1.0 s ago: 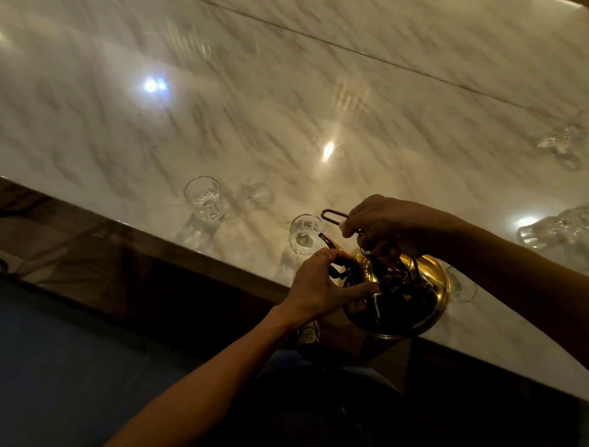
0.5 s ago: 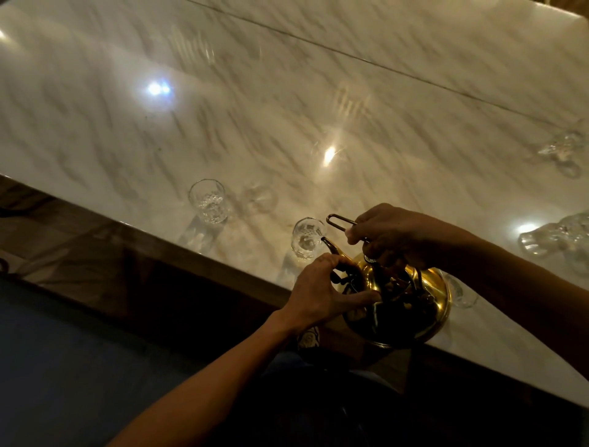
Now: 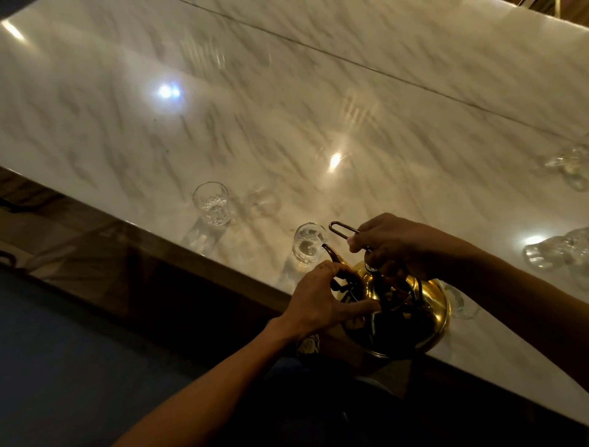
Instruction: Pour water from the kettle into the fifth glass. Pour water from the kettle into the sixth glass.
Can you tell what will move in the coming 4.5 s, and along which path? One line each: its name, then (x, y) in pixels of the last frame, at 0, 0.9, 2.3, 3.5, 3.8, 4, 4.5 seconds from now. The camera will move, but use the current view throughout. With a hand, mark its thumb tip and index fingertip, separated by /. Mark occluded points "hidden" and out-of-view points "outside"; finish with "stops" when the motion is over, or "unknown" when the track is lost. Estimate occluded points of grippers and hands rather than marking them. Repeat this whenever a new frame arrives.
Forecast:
gold metal kettle: (396, 308) (331, 310) (199, 245) (210, 242) stops
left hand: (376, 305)/(358, 272) (323, 315)/(328, 271) (193, 240)/(200, 219) (203, 238)/(208, 217) stops
right hand: (348, 246)/(351, 255) (328, 245)/(323, 262) (177, 180)/(167, 182) (191, 180)/(177, 183) (188, 181)/(179, 182) (188, 182)/(178, 184) (188, 183)/(175, 187)

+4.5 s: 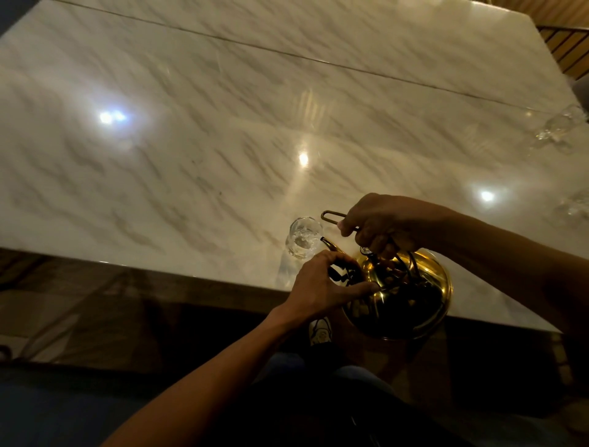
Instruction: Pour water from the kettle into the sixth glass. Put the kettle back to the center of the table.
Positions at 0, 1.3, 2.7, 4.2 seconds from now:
gold metal kettle: (397, 289) (387, 299) (303, 136) (245, 137)
left hand: (376, 286)/(359, 262) (372, 297)/(353, 265) (285, 132)/(284, 109) (244, 136)/(249, 118)
right hand: (342, 231)/(342, 239) (352, 238)/(353, 243) (297, 66)/(303, 67) (244, 96)/(243, 99)

